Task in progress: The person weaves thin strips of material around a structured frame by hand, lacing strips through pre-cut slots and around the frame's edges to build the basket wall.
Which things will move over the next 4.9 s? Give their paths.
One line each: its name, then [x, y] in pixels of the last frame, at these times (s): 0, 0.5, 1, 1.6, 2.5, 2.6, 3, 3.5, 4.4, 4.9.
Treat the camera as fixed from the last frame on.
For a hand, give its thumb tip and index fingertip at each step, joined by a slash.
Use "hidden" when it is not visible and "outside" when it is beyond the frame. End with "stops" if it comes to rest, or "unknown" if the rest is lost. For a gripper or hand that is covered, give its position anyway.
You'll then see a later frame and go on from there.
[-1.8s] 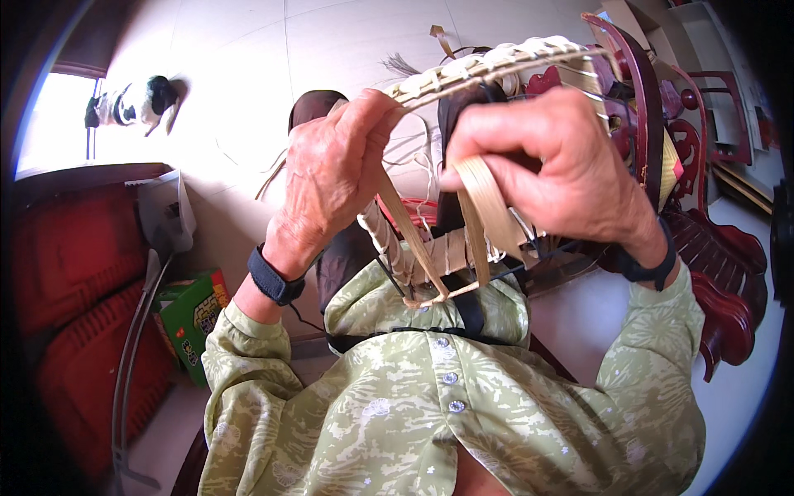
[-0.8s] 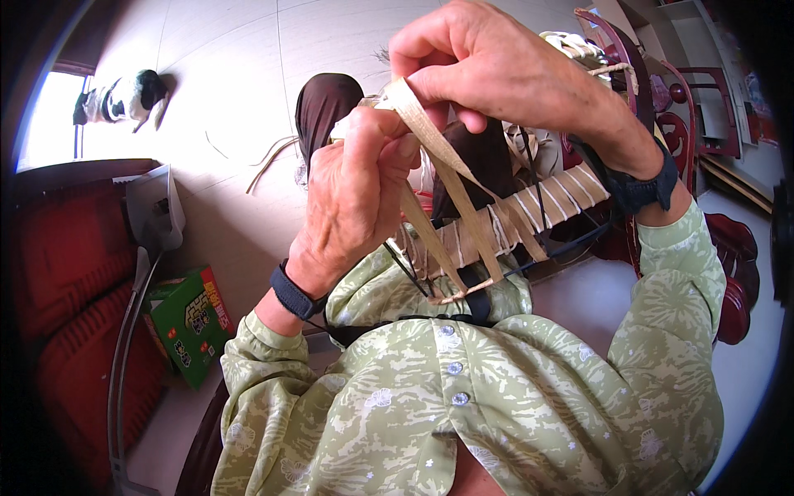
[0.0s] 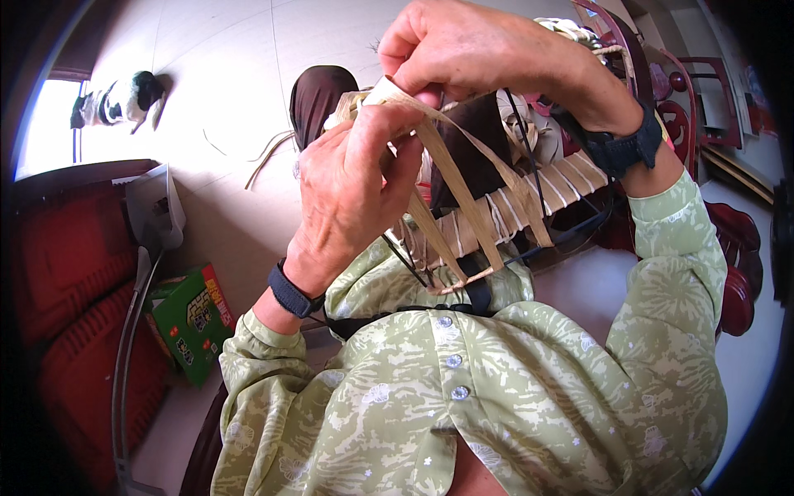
wire basket frame with woven rim: [478, 161] [485, 155] [492, 155] [491, 150] [491, 147] [492, 148] [489, 146] [487, 149] [484, 155] [474, 157]
long flat tan weaving strip: [422, 109] [463, 128] [463, 146] [389, 45] [435, 169] [433, 172] [436, 174] [423, 156] [424, 152] [458, 149]
left hand: [408, 139]/[414, 114] [391, 125]/[395, 106] [375, 123]/[380, 105] [377, 117]/[381, 103] [370, 102]/[372, 89] [369, 110]/[373, 96] [381, 109]/[386, 91] [398, 116]/[400, 101] [394, 122]/[402, 99] [364, 112]/[350, 68]
right hand: [412, 87]/[422, 101] [494, 214]/[523, 173] [507, 240]/[534, 213] [556, 1]/outside [510, 238]/[494, 216] [510, 236]/[493, 213] [564, 231]/[543, 221] [445, 147]/[421, 115] [434, 155]/[432, 146] [494, 212]/[491, 208]

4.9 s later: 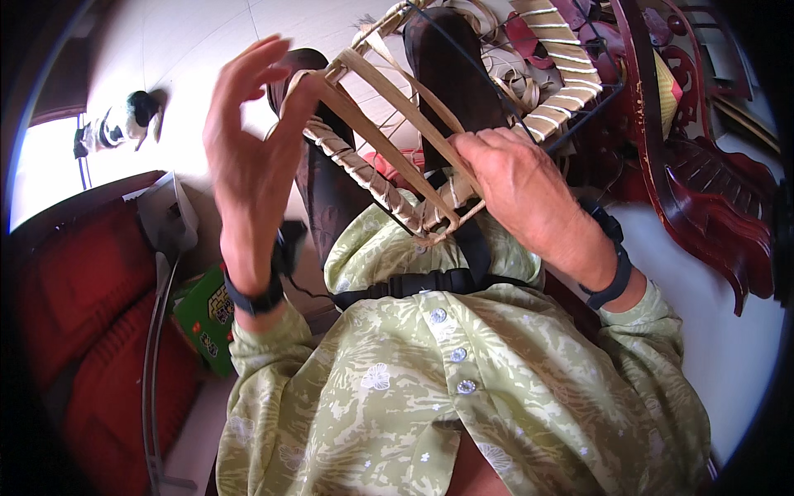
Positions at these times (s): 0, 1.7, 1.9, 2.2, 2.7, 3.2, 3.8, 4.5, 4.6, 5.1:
wire basket frame with woven rim: [447, 105] [466, 104] [468, 101] [467, 97] [464, 93] [458, 94] [460, 96] [460, 94] [459, 94] [461, 79]
long flat tan weaving strip: [428, 99] [455, 104] [461, 100] [423, 99] [469, 175] [476, 152] [498, 201] [485, 200] [483, 200] [483, 209]
left hand: [311, 77]/[289, 41] [449, 150]/[450, 137] [453, 143]/[455, 137] [455, 146]/[451, 147] [470, 156]/[472, 151] [428, 179]/[437, 167] [472, 225]/[474, 194] [449, 207]/[461, 190] [447, 205]/[464, 185] [467, 194]/[489, 170]
right hand: [477, 160]/[473, 156] [460, 165]/[474, 147] [500, 172]/[506, 133] [519, 190]/[511, 182] [482, 175]/[458, 150] [490, 195]/[499, 194] [505, 218]/[514, 230] [491, 220]/[499, 240] [488, 220]/[495, 241] [480, 233]/[485, 240]

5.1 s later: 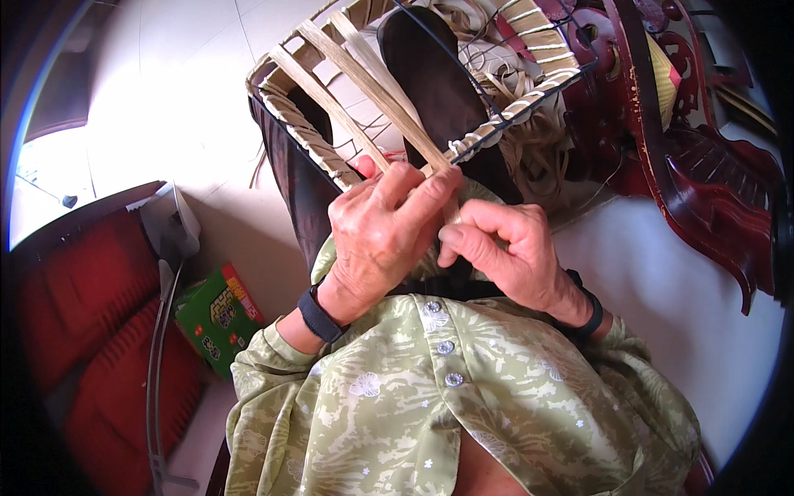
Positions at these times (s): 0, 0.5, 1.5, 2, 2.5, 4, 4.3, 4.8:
wire basket frame with woven rim: [419, 77] [411, 53] [409, 54] [412, 45] [413, 42] [416, 49] stops
long flat tan weaving strip: [449, 211] [472, 161] [477, 216] [452, 87] [453, 200] [450, 85] [526, 134] [458, 91]
left hand: [436, 196]/[453, 169] [423, 143]/[429, 132] [418, 158]/[426, 143] [413, 154]/[427, 139] [410, 159]/[429, 141] [399, 157]/[426, 143] stops
right hand: [441, 237]/[452, 244] [540, 211]/[523, 233] [570, 200]/[571, 202] [440, 115]/[463, 87] [580, 226]/[583, 228] [444, 128]/[461, 90] [614, 196]/[611, 199] [454, 157]/[465, 110]

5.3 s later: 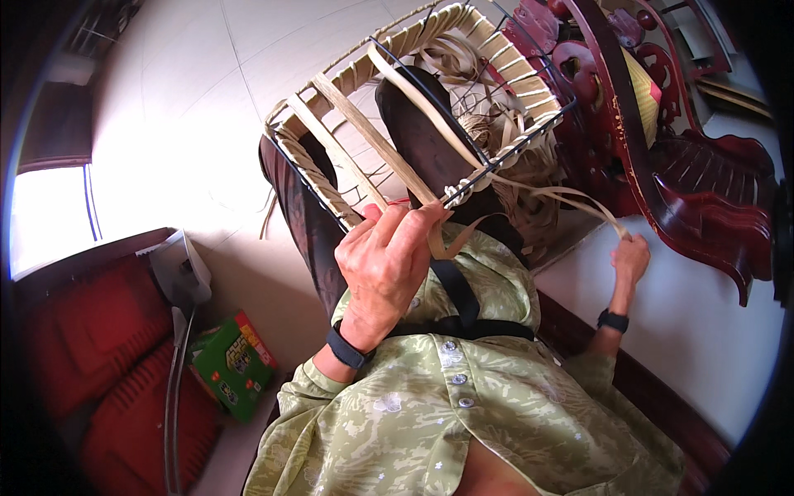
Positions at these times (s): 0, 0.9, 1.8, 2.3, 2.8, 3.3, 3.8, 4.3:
long flat tan weaving strip: [521, 186] [515, 187] [494, 187] [487, 188] [508, 187] [474, 176] [517, 178] [486, 198]
right hand: [622, 234]/[618, 241] [600, 205]/[596, 212] [526, 201]/[521, 204] [517, 218]/[518, 190] [550, 197]/[545, 206] [498, 219]/[502, 186] [595, 198]/[590, 200] [493, 213]/[496, 205]

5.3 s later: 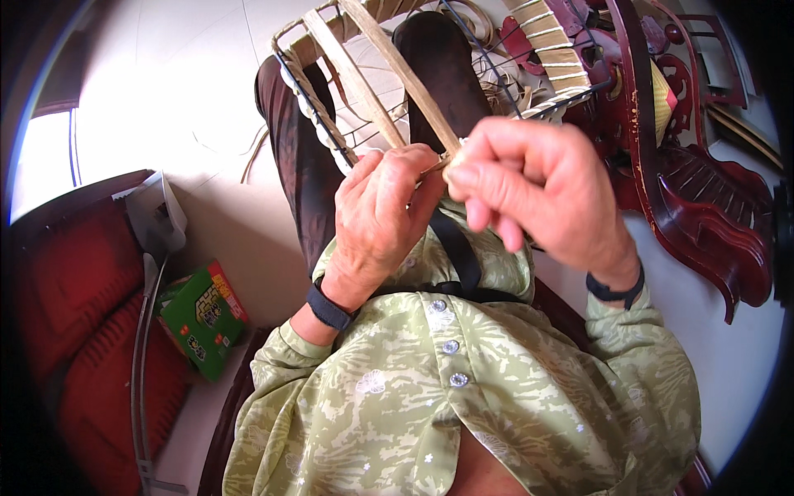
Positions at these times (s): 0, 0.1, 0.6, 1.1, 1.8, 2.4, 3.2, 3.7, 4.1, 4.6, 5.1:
wire basket frame with woven rim: [434, 68] [430, 66] [427, 73] [423, 81] [433, 87] [445, 85] stops
long flat tan weaving strip: [455, 161] [438, 143] [409, 132] [422, 134] [441, 161] [448, 138] [446, 156] [454, 168] [454, 165] [462, 188] [475, 201]
left hand: [435, 171]/[431, 164] [437, 173]/[432, 167] [431, 181]/[432, 157] [407, 195]/[409, 151] [421, 186]/[423, 176] [426, 175]/[432, 162] [425, 184]/[426, 167] [427, 185]/[425, 170] [426, 185]/[426, 173] [424, 188]/[424, 179] [427, 180]/[417, 172]
right hand: [454, 174]/[462, 195] [435, 138]/[446, 168] [383, 127]/[399, 145] [374, 131]/[386, 151] [484, 171]/[474, 159] [452, 171]/[433, 181] [445, 168]/[424, 167] [450, 164]/[438, 163] [465, 179]/[457, 177] [477, 210]/[488, 207] [476, 266]/[516, 241]

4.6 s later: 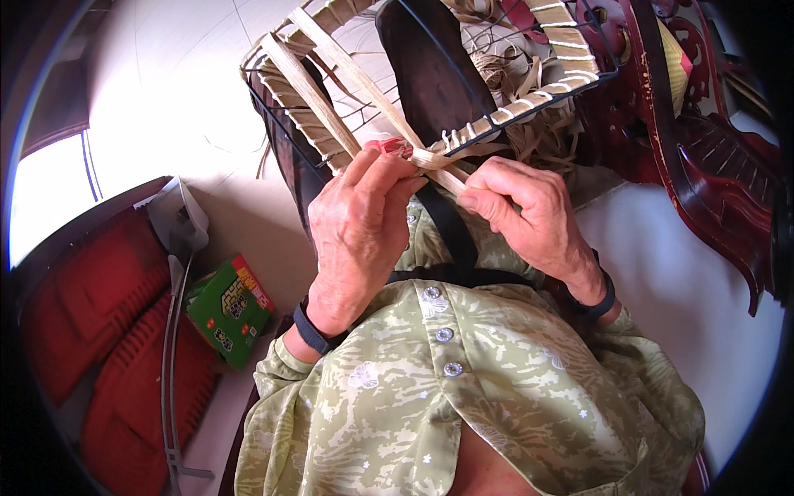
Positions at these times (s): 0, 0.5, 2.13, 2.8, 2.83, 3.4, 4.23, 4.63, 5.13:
long flat tan weaving strip: [444, 176] [454, 190] [485, 158] [436, 128] [437, 130] [468, 152] [435, 129] [434, 138] [488, 160]
left hand: [407, 178]/[403, 170] [407, 170]/[393, 164] [410, 146]/[391, 150] [405, 156]/[401, 146] [405, 156]/[401, 147] [408, 151]/[393, 141] [398, 146]/[394, 139] [393, 140]/[386, 139] [411, 153]/[400, 147]
right hand: [461, 199]/[474, 194] [453, 261]/[500, 233] [579, 194]/[566, 193] [445, 151]/[438, 136] [443, 150]/[438, 139] [535, 176]/[532, 185] [443, 167]/[429, 184] [433, 175]/[430, 182] [591, 201]/[592, 210]

